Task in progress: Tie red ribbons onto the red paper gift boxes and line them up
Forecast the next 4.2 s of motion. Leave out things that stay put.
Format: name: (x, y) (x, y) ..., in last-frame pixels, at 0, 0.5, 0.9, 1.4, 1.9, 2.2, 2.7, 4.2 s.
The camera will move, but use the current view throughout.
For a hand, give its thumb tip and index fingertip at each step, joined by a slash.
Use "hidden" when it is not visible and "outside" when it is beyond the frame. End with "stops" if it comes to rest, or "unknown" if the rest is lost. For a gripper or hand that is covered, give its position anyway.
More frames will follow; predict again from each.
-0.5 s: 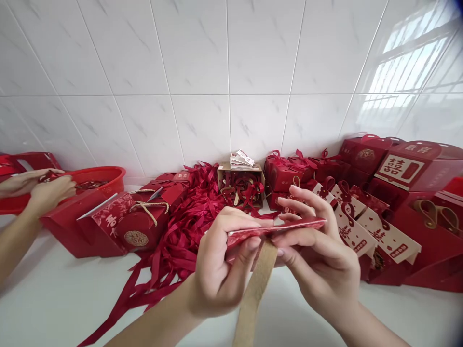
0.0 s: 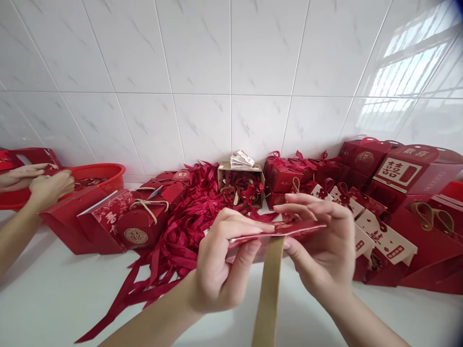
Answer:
red floral gift box: (279, 234) (276, 247) (263, 249) (262, 252) (276, 257) (278, 263) (264, 248) (280, 249)
tan handle strap: hidden (222, 234) (240, 216) (229, 243) (232, 256) (236, 273) hidden (265, 238)
left hand: (256, 244)/(268, 237) (246, 235)/(260, 240) (232, 224)/(248, 207) (252, 229)/(258, 228) (257, 247)/(267, 242) (254, 261)/(274, 259) (249, 267)/(278, 274) (238, 231)/(261, 226)
right hand: (283, 237)/(304, 218) (276, 229)/(289, 230) (261, 258)/(273, 259) (260, 258)/(273, 257) (262, 257)/(276, 252) (261, 269)/(276, 263) (266, 263)/(284, 262) (263, 237)/(266, 222)

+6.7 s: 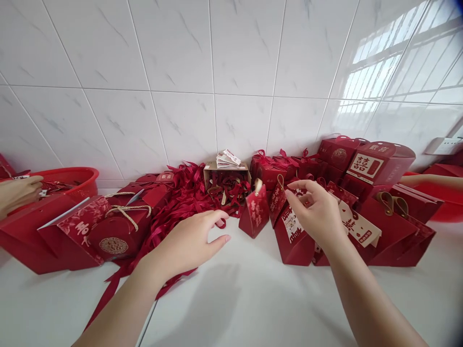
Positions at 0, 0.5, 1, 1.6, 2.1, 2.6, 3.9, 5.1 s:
red floral gift box: (254, 212) (254, 212) (265, 213) (265, 210) (262, 201) stops
red floral gift box: (78, 232) (78, 232) (78, 232) (78, 232) (78, 232) (78, 232) hidden (239, 251)
left hand: (228, 233)/(231, 221) (237, 238)/(248, 234) (253, 231)/(256, 222) (225, 234)/(215, 224) (222, 234)/(212, 223) (209, 218)/(205, 216) unknown
right hand: (287, 192)/(288, 191) (306, 185)/(307, 183) (295, 191)/(292, 194) (271, 216)/(271, 215) (236, 247)/(240, 234) (238, 243)/(240, 234) (243, 226)/(246, 202) (246, 231)/(251, 238)

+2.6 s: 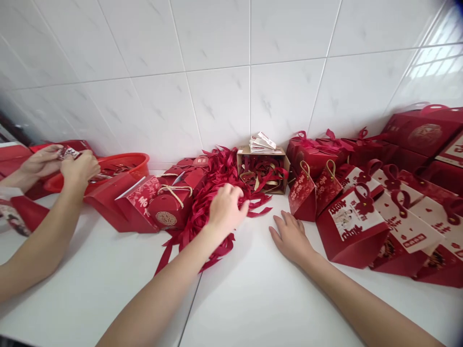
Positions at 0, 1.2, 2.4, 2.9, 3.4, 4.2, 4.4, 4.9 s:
red floral gift box: (140, 203) hidden (283, 238) (286, 237) (290, 238) (299, 252) stops
red handle strap: hidden hidden hidden hidden hidden (327, 170) (362, 184) (417, 305)
right hand: (273, 227)/(274, 219) (293, 214)/(296, 187) (291, 218)/(295, 226) (291, 218)/(294, 224) (294, 218)/(298, 222) (300, 196)/(300, 192) (318, 211)/(322, 195) (351, 253)/(330, 266)

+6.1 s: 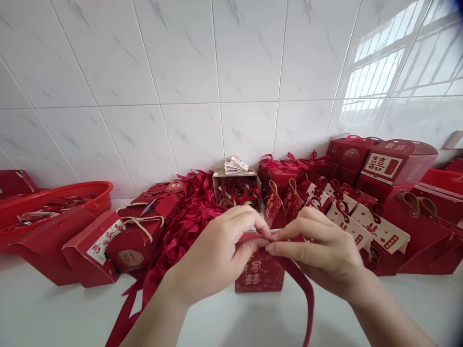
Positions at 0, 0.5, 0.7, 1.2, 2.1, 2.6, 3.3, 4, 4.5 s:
red floral gift box: (260, 268) (260, 268) (260, 268) (260, 262) (261, 255) (260, 245) (253, 266) (256, 225) (262, 224)
red handle strap: (304, 284) (310, 284) (301, 282) (315, 266) (294, 240) (273, 240) (255, 244) (277, 257) (301, 278)
left hand: (255, 237)/(269, 245) (266, 225)/(267, 214) (252, 212)/(245, 197) (255, 239)/(251, 226) (252, 225)/(238, 227) (249, 216)/(251, 210) (252, 235)/(255, 223) (257, 209)/(257, 210) (261, 219)/(268, 215)
right hand: (279, 247)/(268, 251) (283, 230)/(271, 239) (283, 229)/(270, 240) (298, 221)/(283, 228) (281, 236)/(275, 238) (274, 231)/(262, 233) (262, 234)/(250, 236) (276, 220)/(265, 227) (283, 218)/(274, 227)

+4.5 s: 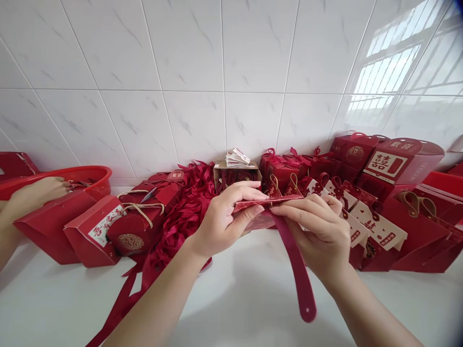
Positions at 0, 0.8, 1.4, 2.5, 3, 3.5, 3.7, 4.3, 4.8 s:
red floral gift box: (262, 210) (274, 215) (267, 237) (283, 217) (286, 212) (291, 213) (293, 212) (300, 214) (276, 243)
red handle strap: (297, 265) (352, 258) (260, 203) (262, 219) (268, 247) (267, 255) (267, 262) (268, 267) (272, 211)
left hand: (260, 208)/(267, 204) (269, 220)/(277, 214) (249, 202)/(264, 202) (259, 212)/(265, 211) (266, 235)/(275, 238) (268, 245)/(278, 250) (271, 257)/(280, 251) (270, 249)/(276, 238) (255, 214)/(263, 216)
right hand: (282, 208)/(272, 216) (281, 212)/(292, 208) (265, 222)/(276, 220) (269, 226)/(278, 229) (279, 233)/(290, 247) (279, 240)/(293, 258) (279, 241)/(291, 260) (286, 246)/(298, 266) (273, 225)/(290, 232)

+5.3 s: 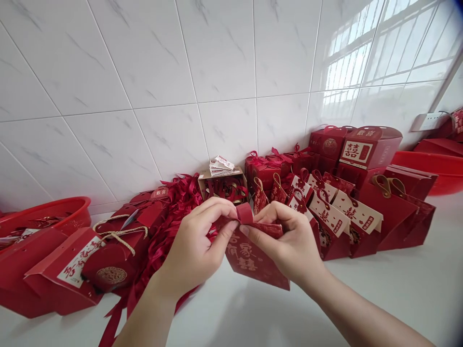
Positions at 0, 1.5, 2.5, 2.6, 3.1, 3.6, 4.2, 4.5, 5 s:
red floral gift box: (257, 255) (258, 240) stops
red cartoon couple gift box: (65, 272) (56, 276) (189, 248) (207, 244) (238, 244) (138, 239) (4, 261) (27, 262) (211, 320)
tan handle strap: (213, 256) (213, 256) hidden hidden hidden hidden (231, 250) (204, 243) (234, 290)
left hand: (234, 221)/(240, 224) (80, 220)/(39, 225) unknown
right hand: (247, 228)/(264, 237) (273, 225)/(287, 231) (246, 227)/(252, 190) (244, 224)/(250, 189) (258, 210)/(269, 196) (240, 211)/(237, 213) (196, 265)/(202, 269) (203, 245)/(201, 242) (240, 245)/(249, 242)

